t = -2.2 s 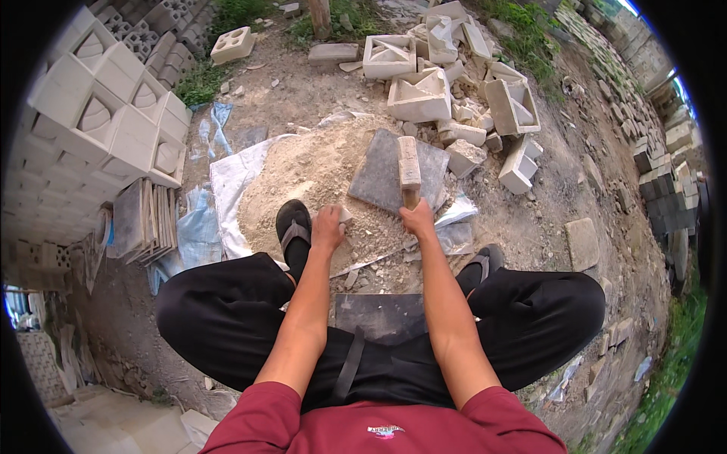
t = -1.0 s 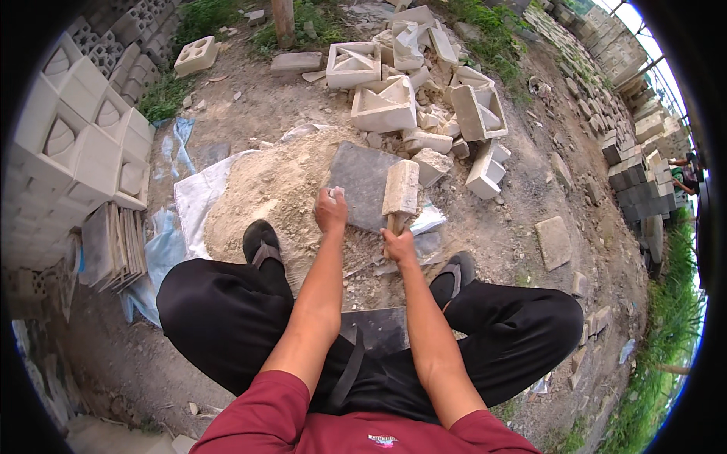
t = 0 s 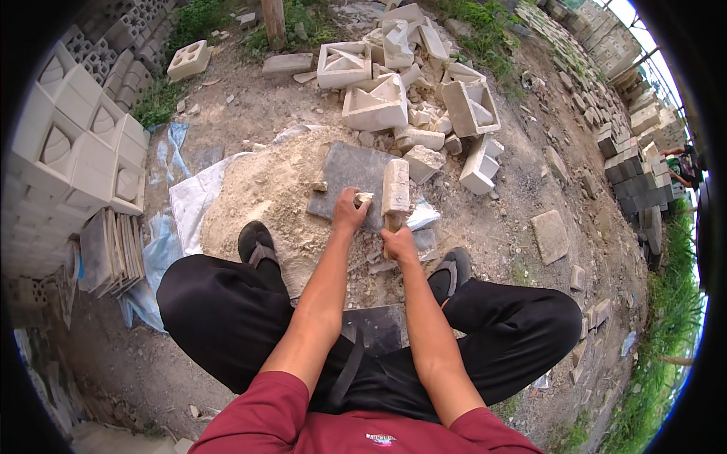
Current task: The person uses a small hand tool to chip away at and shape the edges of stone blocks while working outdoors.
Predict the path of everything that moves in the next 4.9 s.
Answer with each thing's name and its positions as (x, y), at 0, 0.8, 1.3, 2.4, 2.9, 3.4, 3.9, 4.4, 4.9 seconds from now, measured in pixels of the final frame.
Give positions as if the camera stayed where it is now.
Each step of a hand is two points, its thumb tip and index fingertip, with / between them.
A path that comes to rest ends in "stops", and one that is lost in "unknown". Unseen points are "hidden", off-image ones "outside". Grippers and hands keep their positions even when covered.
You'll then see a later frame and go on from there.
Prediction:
wooden mallet: (395, 192) (399, 174) (400, 183) (395, 192) (397, 186) (392, 173) (394, 169) (405, 190) (409, 175)
small pale stone chunk: (363, 199) (371, 200) (372, 201) (371, 199) (355, 201) (355, 200) (358, 201) (370, 190) (378, 202)
left hand: (366, 202)/(359, 191) (372, 203)/(363, 197) (371, 204)/(364, 200) (374, 204)/(364, 199) (361, 208)/(348, 204) (360, 205)/(348, 204) (363, 204)/(351, 202) (371, 193)/(367, 186) (381, 209)/(371, 198)
right hand: (383, 232)/(390, 230) (386, 211)/(399, 205) (388, 218)/(400, 210) (390, 229)/(399, 221) (383, 228)/(393, 230) (380, 218)/(393, 219) (380, 211)/(389, 216) (390, 224)/(393, 231) (390, 212)/(399, 211)

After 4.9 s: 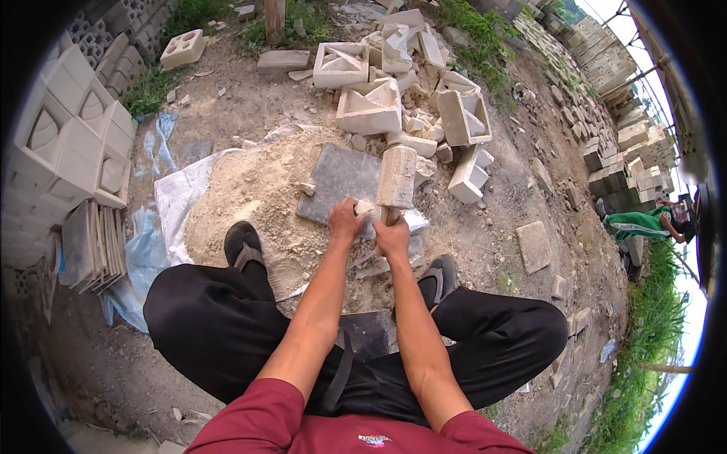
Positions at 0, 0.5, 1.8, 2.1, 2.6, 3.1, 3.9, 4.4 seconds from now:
wooden mallet: (396, 182) (395, 178) (395, 183) (383, 196) (392, 202) (381, 186) (372, 177) (398, 196)
small pale stone chunk: (363, 208) (362, 208) (348, 202) (339, 194) (362, 205) (360, 204) (354, 207) (366, 206)
left hand: (366, 215)/(357, 204) (364, 216)/(355, 208) (353, 204)/(342, 199) (337, 191)/(337, 193) (363, 206)/(359, 197) (356, 203)/(355, 198) (355, 213)/(353, 203) (365, 210)/(360, 194)
right hand: (376, 218)/(384, 218) (375, 216)/(386, 214) (379, 219)/(384, 225) (374, 232)/(381, 237) (379, 237)/(382, 244) (369, 222)/(380, 221) (361, 218)/(371, 216) (379, 230)/(385, 235)

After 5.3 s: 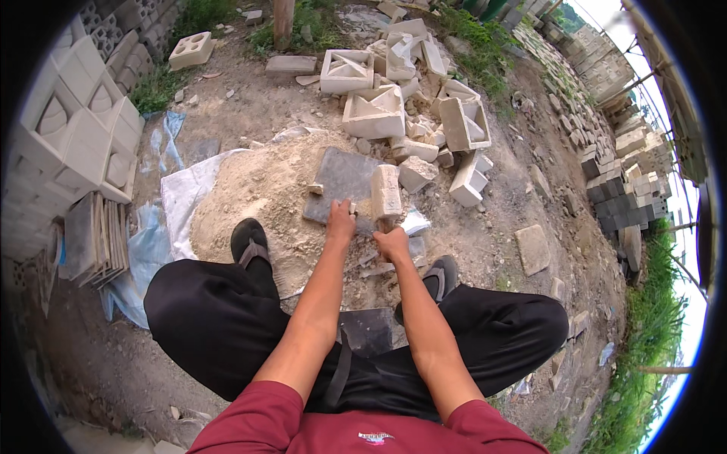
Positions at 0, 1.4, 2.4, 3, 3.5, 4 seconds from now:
wooden mallet: (386, 196) (389, 184) (380, 195) (390, 181) (377, 195) (376, 190)
small pale stone chunk: (353, 208) (365, 206) (346, 206) (344, 206) (347, 203) (336, 199)
left hand: (354, 215)/(349, 199) (361, 215)/(361, 199) (352, 213)/(344, 199) (349, 212)/(342, 198) (351, 208)/(343, 194) (342, 203)/(330, 193)
right hand: (375, 234)/(386, 235) (373, 226)/(384, 235) (373, 226)/(383, 229) (381, 216)/(386, 224) (372, 232)/(386, 231) (365, 228)/(374, 235)

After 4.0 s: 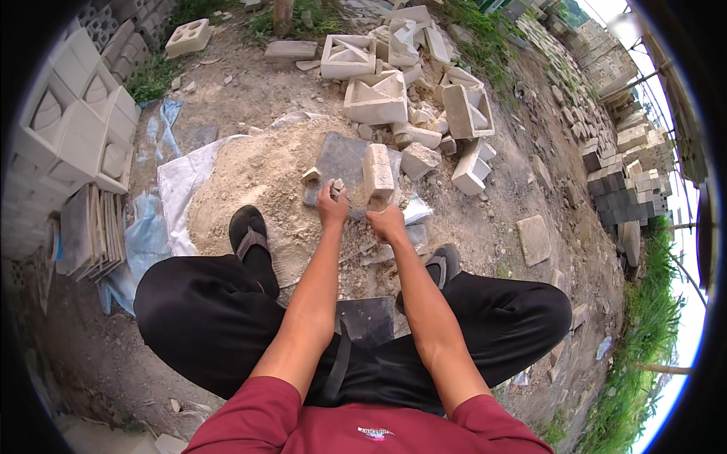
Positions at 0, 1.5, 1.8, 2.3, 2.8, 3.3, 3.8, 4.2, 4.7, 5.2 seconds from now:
wooden mallet: (378, 177) (403, 185) (418, 181) (408, 184) (400, 188) (384, 184) (382, 172) (375, 170) (381, 167) (374, 184)
small pale stone chunk: (337, 186) (354, 192) (353, 194) (361, 195) (368, 198) (344, 197) (344, 196) (331, 195) (336, 193) (342, 195)
left hand: (344, 190)/(332, 179) (364, 198)/(354, 179) (360, 199)/(352, 182) (367, 201)/(360, 185) (370, 209)/(370, 192) (349, 208)/(345, 193) (352, 200)/(343, 188) (338, 197)/(328, 187) (342, 198)/(334, 188) (346, 201)/(340, 187)
right hand: (367, 216)/(376, 223) (391, 213)/(397, 216) (389, 209)/(390, 213) (392, 216)/(397, 220) (396, 222)/(402, 226) (378, 220)/(382, 228) (370, 210)/(373, 215) (362, 214)/(373, 216) (365, 207)/(374, 212) (366, 217)/(378, 223)

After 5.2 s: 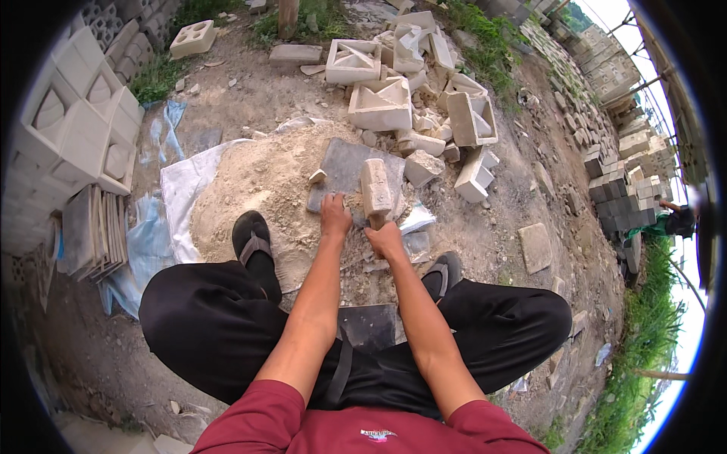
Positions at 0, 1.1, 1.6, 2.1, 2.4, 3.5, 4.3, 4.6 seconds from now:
wooden mallet: (376, 191) (390, 179) (390, 179) (386, 179) (378, 174) (355, 185) (392, 192) (391, 176)
small pale stone chunk: (344, 202) (349, 195) (346, 198) (345, 197) (344, 201) (324, 196) (336, 199) (343, 198)
left hand: (349, 208)/(343, 193) (353, 200)/(344, 187) (352, 201)/(345, 191) (350, 203)/(344, 192) (348, 206)/(344, 195) (330, 196)/(321, 189) (343, 199)/(336, 189) (349, 201)/(343, 191)
right hand: (369, 224)/(380, 230) (375, 221)/(384, 222) (374, 220)/(383, 223) (371, 216)/(382, 222) (366, 213)/(375, 221) (351, 216)/(364, 219) (381, 223)/(393, 231) (374, 213)/(382, 221)

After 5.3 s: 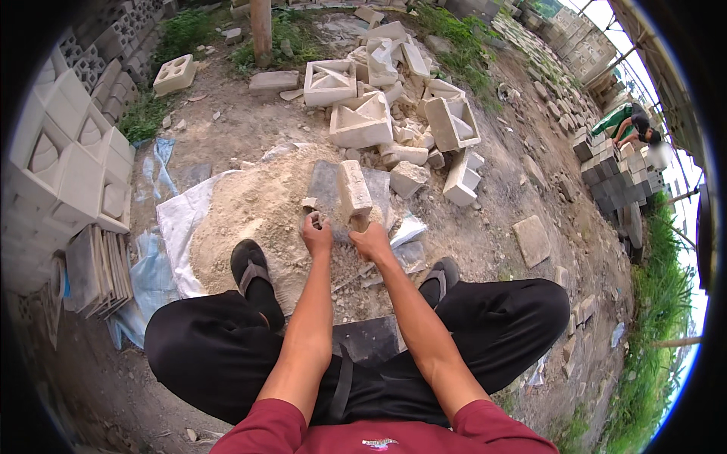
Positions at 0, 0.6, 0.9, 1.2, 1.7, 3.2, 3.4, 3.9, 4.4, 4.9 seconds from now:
wooden mallet: (354, 193) (366, 191) (361, 187) (377, 196) (384, 205) (395, 192) (383, 207) (389, 193) (393, 194) (382, 192)
small pale stone chunk: (318, 219) (326, 220) (324, 217) (342, 213) (357, 210) (365, 219) (364, 220) stops
left hand: (328, 219)/(318, 213) (333, 220)/(324, 213) (335, 217)/(328, 210) (346, 217)/(339, 209) (357, 214)/(356, 207) (365, 222)/(360, 221) stops
right hand: (349, 234)/(362, 236) (362, 230)/(375, 231) (364, 228)/(377, 230) (377, 232)/(389, 236) (374, 242)/(386, 245) (380, 230)/(393, 226) (378, 244)/(388, 237) (380, 235)/(389, 234) (378, 234)/(389, 229) (372, 234)/(383, 232)

